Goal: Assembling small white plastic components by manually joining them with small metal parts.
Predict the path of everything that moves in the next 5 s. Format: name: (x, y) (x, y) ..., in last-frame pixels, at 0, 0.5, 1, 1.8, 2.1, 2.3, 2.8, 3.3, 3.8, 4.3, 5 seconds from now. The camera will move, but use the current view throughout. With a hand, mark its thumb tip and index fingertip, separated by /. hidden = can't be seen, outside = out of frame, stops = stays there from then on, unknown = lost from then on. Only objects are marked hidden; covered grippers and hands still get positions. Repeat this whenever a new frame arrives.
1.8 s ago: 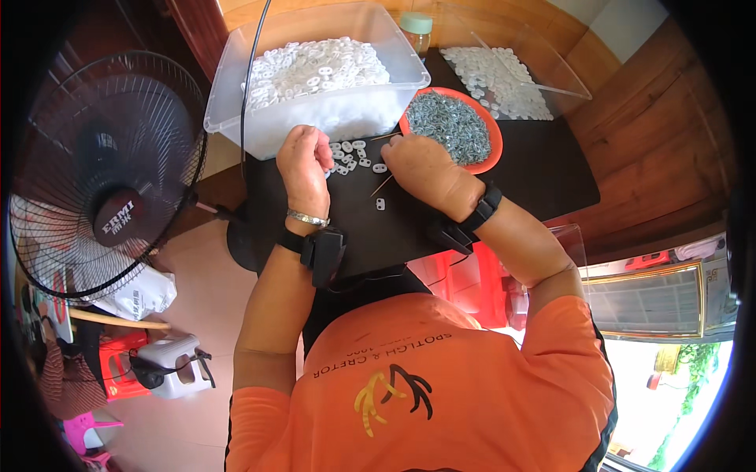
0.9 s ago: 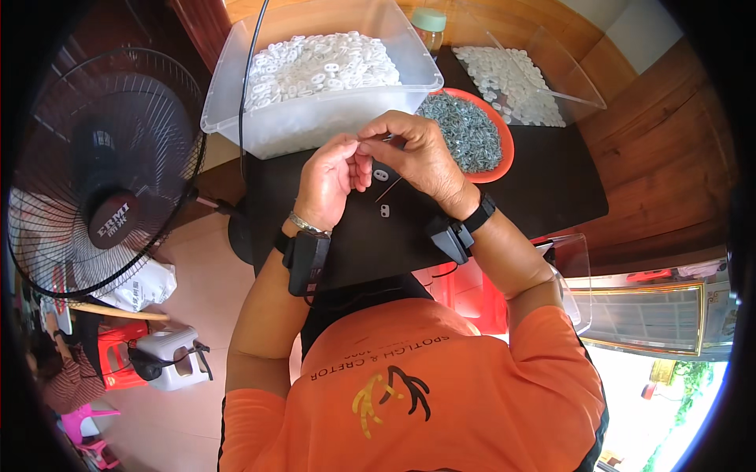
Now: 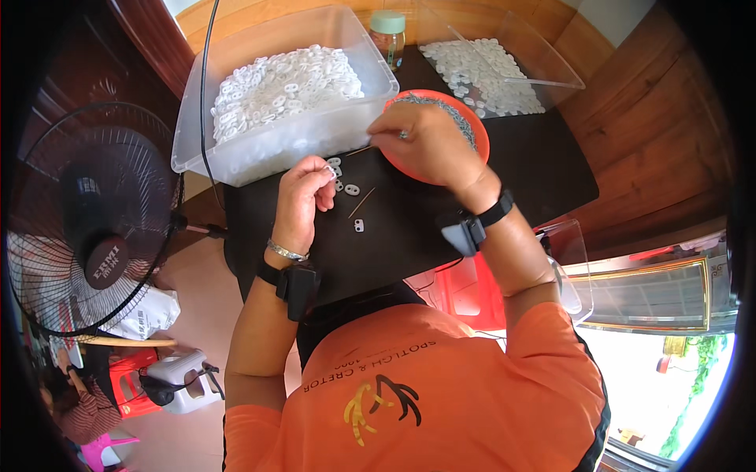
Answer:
right hand: (380, 144)/(376, 134) (423, 139)/(423, 137) (416, 147)/(412, 144) (410, 151)/(410, 150) (422, 142)/(420, 141) (422, 147)/(418, 147) (419, 153)/(416, 154) (416, 155)/(416, 154) (429, 127)/(438, 130) (359, 157)/(353, 153) (354, 164)/(351, 161)

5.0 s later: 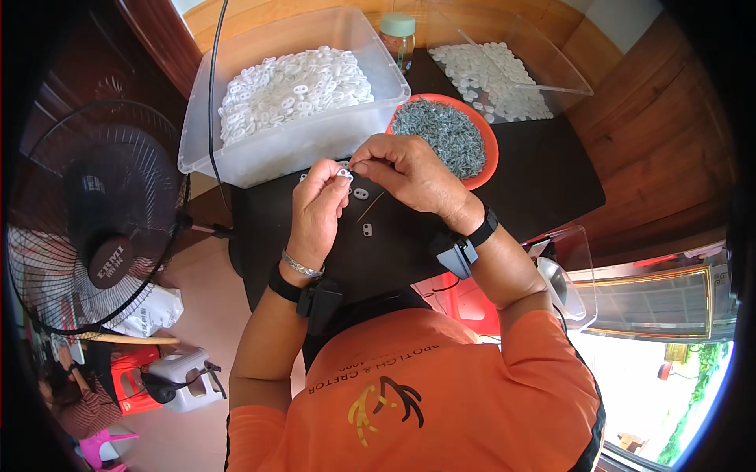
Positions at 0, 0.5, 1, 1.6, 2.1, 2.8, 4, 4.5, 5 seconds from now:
small white plastic insert: (344, 173) (346, 176) (348, 180) (319, 164) (320, 163) (319, 163) (335, 176) stops
white oval two-hole shell: (360, 194) (360, 194) (360, 194) (360, 194) (360, 194) (360, 194) (354, 166) (352, 166) (344, 171)
left hand: (345, 175)/(347, 183) (347, 178)/(349, 185) (350, 182)/(351, 190) (318, 164)/(322, 173) (319, 165)/(323, 174) (319, 164)/(322, 173) (332, 176)/(337, 183) (337, 178)/(340, 187) (334, 176)/(341, 187)
right hand: (362, 168)/(359, 165) (361, 173)/(360, 169) (364, 178)/(363, 174) (367, 189)/(367, 186) (375, 236)/(370, 224) (364, 184)/(364, 177) (359, 162)/(356, 159) (357, 166)/(357, 161) (348, 182)/(347, 169)

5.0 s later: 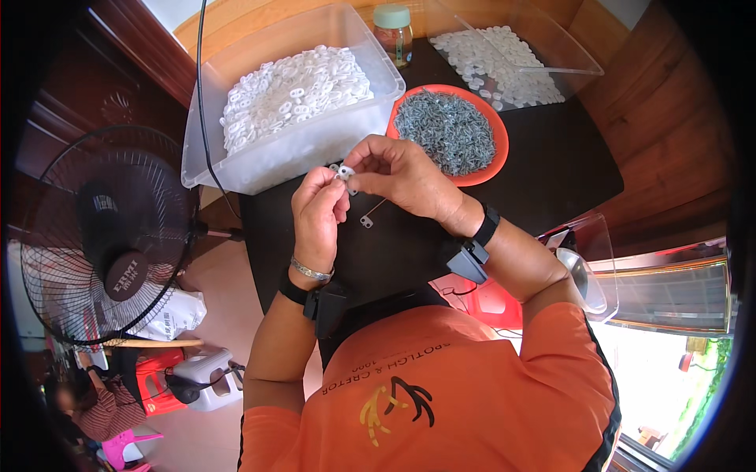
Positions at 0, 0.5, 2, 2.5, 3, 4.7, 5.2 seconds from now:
white oval two-hole shell: (346, 172) (346, 177) (341, 179) (337, 179) (335, 179) (346, 192) (346, 189)
left hand: (337, 179)/(345, 189) (334, 175)/(345, 186) (324, 178)/(338, 185) (322, 178)/(336, 186) (319, 178)/(335, 185) (327, 188)/(336, 204) (326, 183)/(341, 200)
right hand: (352, 184)/(350, 170) (349, 196)/(346, 174) (343, 200)/(333, 171) (340, 199)/(329, 178) (339, 199)/(328, 176) (343, 210)/(340, 190) (343, 204)/(344, 190)

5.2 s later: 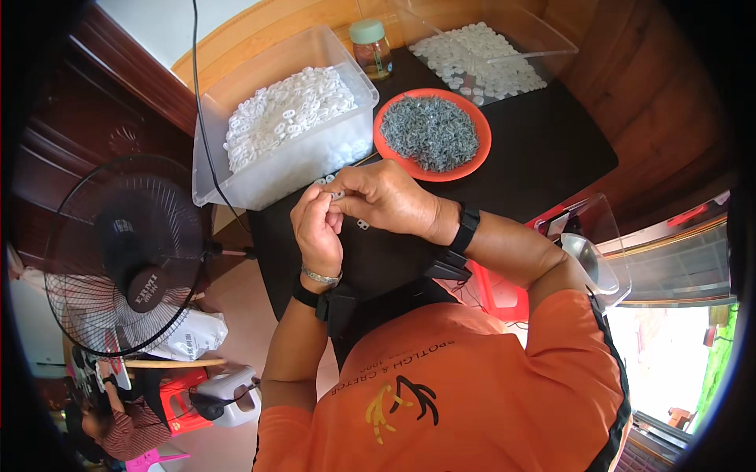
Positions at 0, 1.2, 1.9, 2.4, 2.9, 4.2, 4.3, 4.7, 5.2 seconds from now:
small white plastic insert: (363, 224) hidden (335, 176) (316, 183) hidden hidden hidden hidden hidden
left hand: (320, 192)/(335, 206) (283, 177)/(296, 186) (330, 181)/(341, 186) (312, 182)/(321, 181) (325, 182)/(332, 182) (335, 184)/(341, 190) stops
right hand: (336, 208)/(335, 196) (366, 220)/(372, 213) (341, 184)/(349, 179) (378, 155)/(381, 149) (418, 135)/(421, 134) (409, 142)/(407, 139) (406, 147)/(404, 145) (411, 138)/(411, 137) (414, 123)/(427, 125)

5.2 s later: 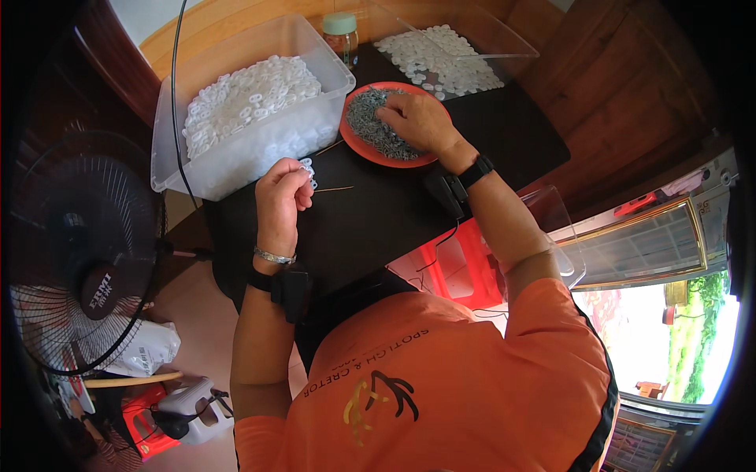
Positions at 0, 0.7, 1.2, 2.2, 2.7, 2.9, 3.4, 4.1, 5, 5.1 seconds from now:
small white plastic insert: hidden (307, 171) (309, 172) (304, 168) (257, 165) (258, 162) (269, 161) (290, 170) (282, 171) (290, 172)
small metal spring: hidden (332, 140) (313, 159) (301, 164) hidden hidden hidden hidden hidden hidden
right hand: (381, 114)/(392, 117) (336, 130)/(337, 144) (314, 151)/(315, 164) (307, 165)/(313, 173) (317, 155)/(312, 150) (321, 162)/(317, 160) (321, 173)/(321, 165) (308, 157)/(296, 154) (307, 157)/(305, 157) (309, 151)/(306, 152)

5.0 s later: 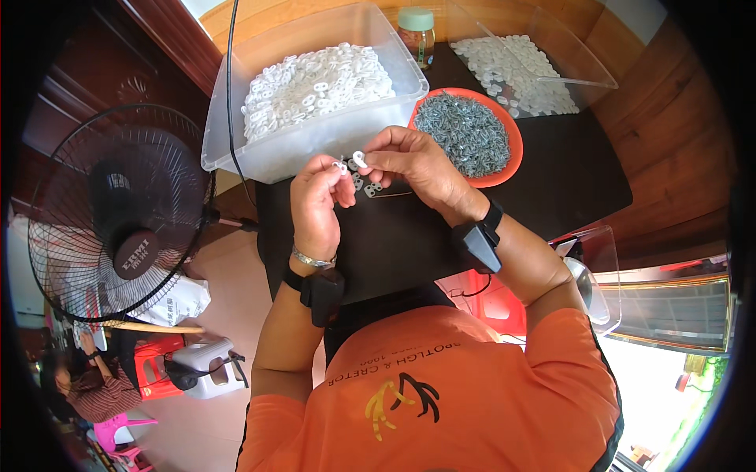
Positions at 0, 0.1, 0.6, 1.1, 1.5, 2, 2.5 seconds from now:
small white plastic insert: (340, 169) (348, 170) (355, 174) (357, 175) (358, 173) stops
left hand: (332, 166)/(343, 173) (341, 170)/(349, 179) (349, 173)/(355, 180) stops

